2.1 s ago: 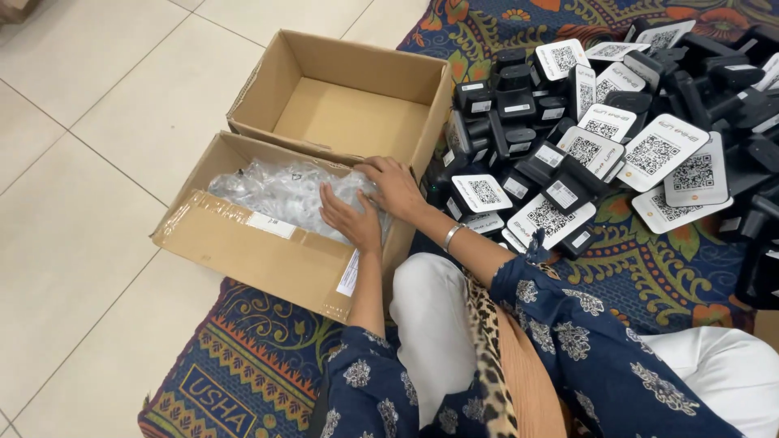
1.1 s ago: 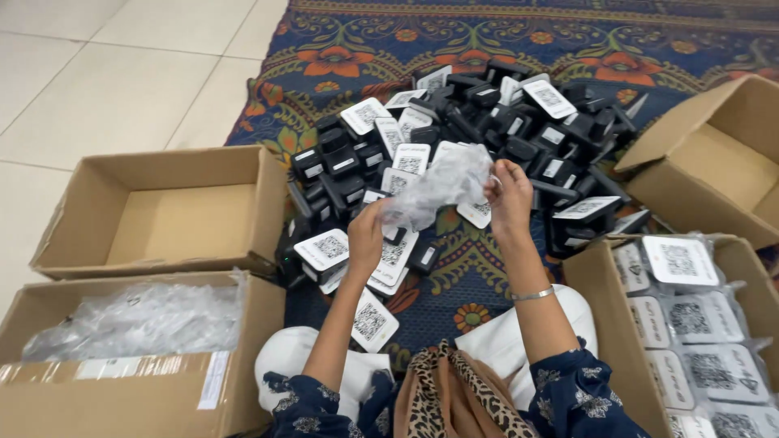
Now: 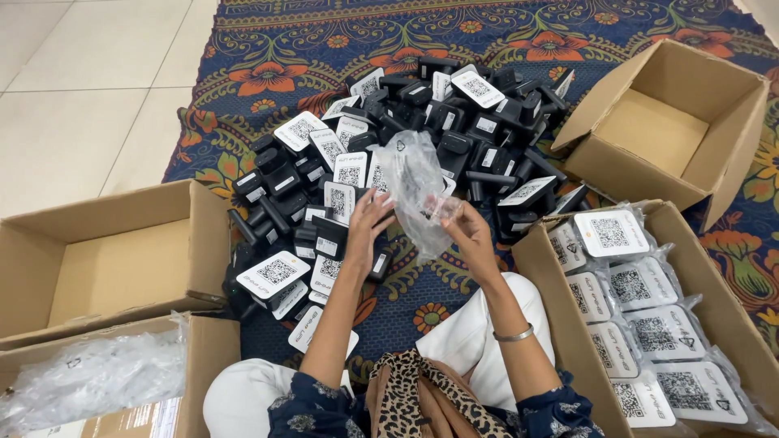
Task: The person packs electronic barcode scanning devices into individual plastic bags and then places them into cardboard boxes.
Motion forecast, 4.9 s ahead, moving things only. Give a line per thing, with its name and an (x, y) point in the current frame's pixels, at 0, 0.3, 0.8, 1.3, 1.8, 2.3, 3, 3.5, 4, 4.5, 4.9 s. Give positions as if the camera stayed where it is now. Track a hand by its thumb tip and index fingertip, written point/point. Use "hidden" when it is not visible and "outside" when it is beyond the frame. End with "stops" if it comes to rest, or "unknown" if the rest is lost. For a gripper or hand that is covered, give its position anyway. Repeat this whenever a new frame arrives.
clear plastic bag: (411, 189) (411, 195) (439, 197) (408, 189) (405, 196) (398, 196) (385, 209) (418, 203) (425, 246) (409, 229) (425, 249)
black device with white QR panel: (414, 168) (414, 168) (414, 168) (414, 168) (414, 168) (414, 168) (409, 178) (520, 167) (461, 211) (419, 228) (416, 250)
left hand: (378, 200)/(376, 188) (368, 183)/(375, 185) (378, 205)/(377, 182) (354, 156)/(350, 167) (374, 164)/(335, 145) (398, 200)/(401, 192) (363, 184)/(363, 176) (401, 167)/(399, 166) (419, 171)/(417, 168) (476, 219)/(473, 214) (467, 217)/(464, 215)
right hand: (444, 221)/(453, 226) (469, 224)/(438, 222) (461, 235)/(451, 161) (457, 203)/(442, 159) (448, 196)/(448, 168) (418, 215)/(407, 196) (420, 186)/(429, 183) (558, 175)/(534, 173) (510, 201)/(489, 205) (462, 231)/(456, 228) (437, 244)/(434, 237)

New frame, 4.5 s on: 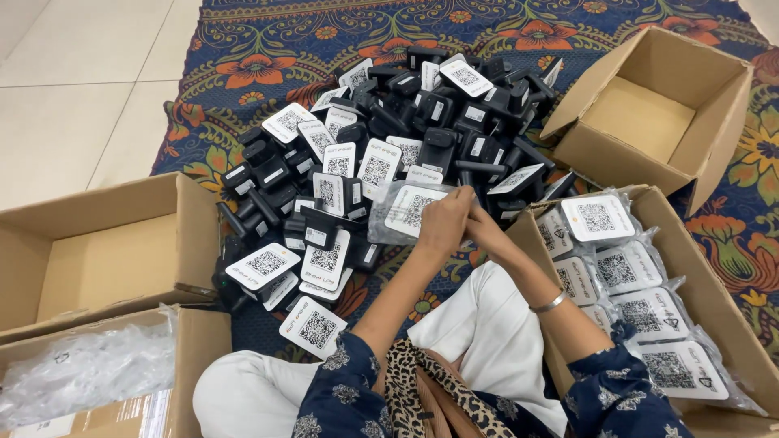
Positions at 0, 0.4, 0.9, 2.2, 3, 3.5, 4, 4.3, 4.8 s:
clear plastic bag: (404, 213) (420, 233) (395, 251) (395, 242) (402, 258) (440, 220) (617, 258) (610, 266) (608, 262)
black device with white QR panel: (414, 213) (412, 233) (391, 265) (396, 263) (401, 260) (444, 217) (624, 256) (617, 264) (611, 261)
left hand: (470, 202)/(467, 197) (461, 201)/(459, 199) (379, 214)/(376, 210) (387, 241)/(375, 221) (406, 251)/(400, 231) (420, 219)/(421, 218) (589, 256)/(582, 253) (588, 265)/(563, 245) (576, 254)/(560, 225)
right hand: (457, 215)/(451, 213) (432, 230)/(429, 223) (405, 231)/(395, 227) (417, 234)/(413, 224) (409, 237)/(409, 222) (471, 219)/(481, 215) (649, 258)/(656, 255) (639, 267)/(652, 265) (641, 261)/(654, 255)

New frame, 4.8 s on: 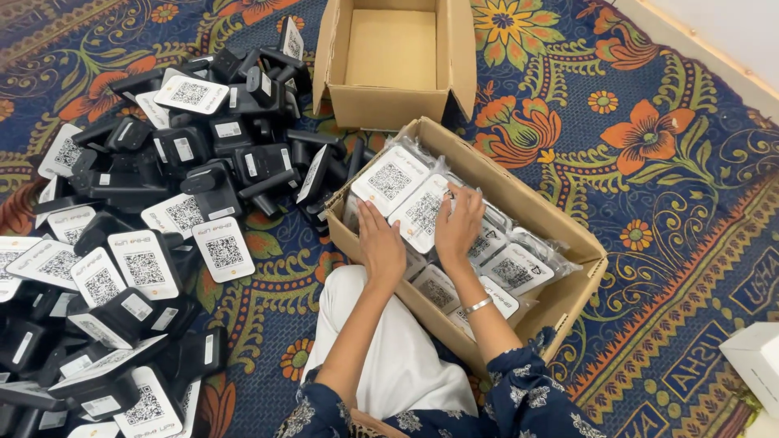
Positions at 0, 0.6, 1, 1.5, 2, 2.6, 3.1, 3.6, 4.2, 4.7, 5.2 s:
clear plastic bag: hidden hidden hidden outside outside (77, 368) (125, 359) (112, 371) (108, 395) (123, 380) (111, 377)
left hand: (396, 221)/(367, 202) (352, 229)/(331, 207) outside outside outside (44, 431)/(64, 390) (81, 425)/(96, 411) outside/(71, 421) outside (135, 389)/(123, 403) (92, 418)/(72, 429)
right hand: (446, 198)/(453, 185) (356, 230)/(362, 200) outside outside outside (195, 325)/(191, 323) (227, 302)/(229, 299) (208, 307)/(207, 311) (236, 267)/(247, 289) (130, 382)/(140, 348) (168, 332)/(156, 321)

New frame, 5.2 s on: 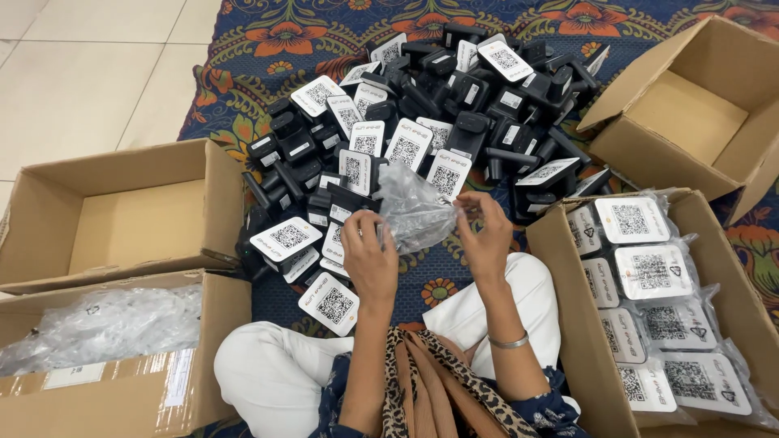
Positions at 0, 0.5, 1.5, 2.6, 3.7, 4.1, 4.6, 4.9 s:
clear plastic bag: (414, 211) (455, 248) (422, 242) (436, 216) (435, 231) (440, 247) (476, 236) (474, 240)
black device with white QR panel: (447, 176) (447, 176) (437, 214) (528, 212) (443, 234) (436, 250) (464, 231) (463, 235)
left hand: (386, 226)/(376, 224) (420, 243)/(429, 233) (390, 234)/(393, 216) (398, 226)/(407, 186) (476, 247)/(493, 204) (482, 245)/(506, 208) (420, 215)/(393, 187) (422, 207)/(435, 210)
right hand: (460, 209)/(462, 197) (453, 223)/(453, 208) (451, 213)/(457, 214) (584, 180)/(563, 177) (485, 239)/(492, 221) (468, 255)/(471, 250) (505, 240)/(496, 233) (501, 242)/(494, 229)

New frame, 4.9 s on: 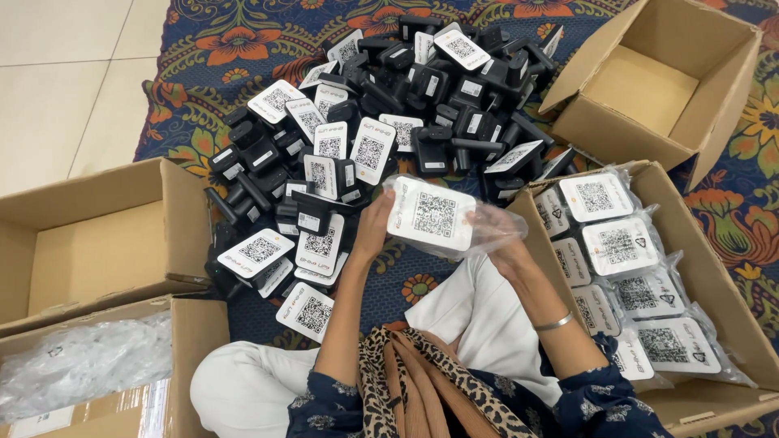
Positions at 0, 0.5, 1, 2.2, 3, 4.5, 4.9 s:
clear plastic bag: (444, 219) (441, 228) (423, 234) (390, 225) (397, 236) (602, 237) (633, 283)
black device with white QR panel: (432, 215) (431, 227) (419, 237) (390, 241) (402, 250) (601, 238) (630, 283)
left hand: (389, 191)/(403, 193) (389, 190)/(388, 234) (387, 216)/(385, 253) (362, 211)/(366, 211) (365, 214)/(363, 213) (570, 227)/(564, 237) (600, 283)/(582, 260)
right hand: (470, 218)/(463, 207) (466, 222)/(465, 200) (431, 221)/(435, 207) (426, 224)/(406, 193) (419, 216)/(420, 209) (639, 228)/(642, 224) (667, 274)/(675, 274)

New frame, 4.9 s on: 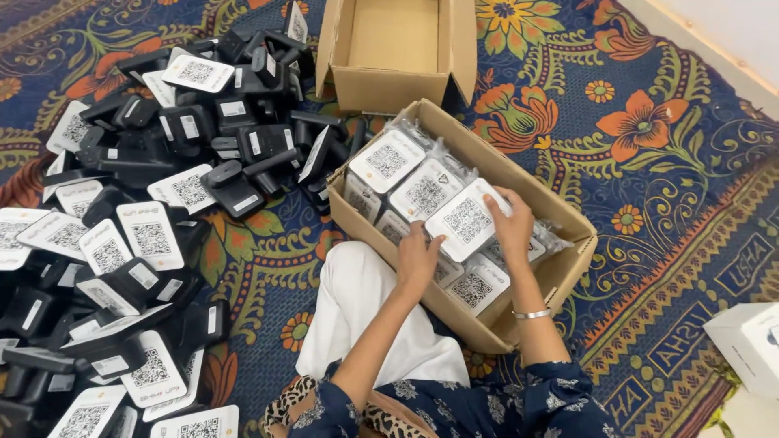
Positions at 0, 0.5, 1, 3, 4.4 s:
clear plastic bag: (467, 219) (461, 217) (460, 222) hidden (427, 290)
black device with white QR panel: (467, 219) (461, 217) (459, 223) hidden (427, 291)
clear plastic bag: hidden hidden hidden outside (148, 379)
left hand: (443, 235)/(421, 222) (431, 234)/(401, 207) (443, 237)/(401, 210) outside (109, 386)/(124, 380)
right hand: (486, 197)/(494, 191) (483, 195)/(486, 188) (483, 194)/(482, 190) outside (183, 320)/(175, 306)

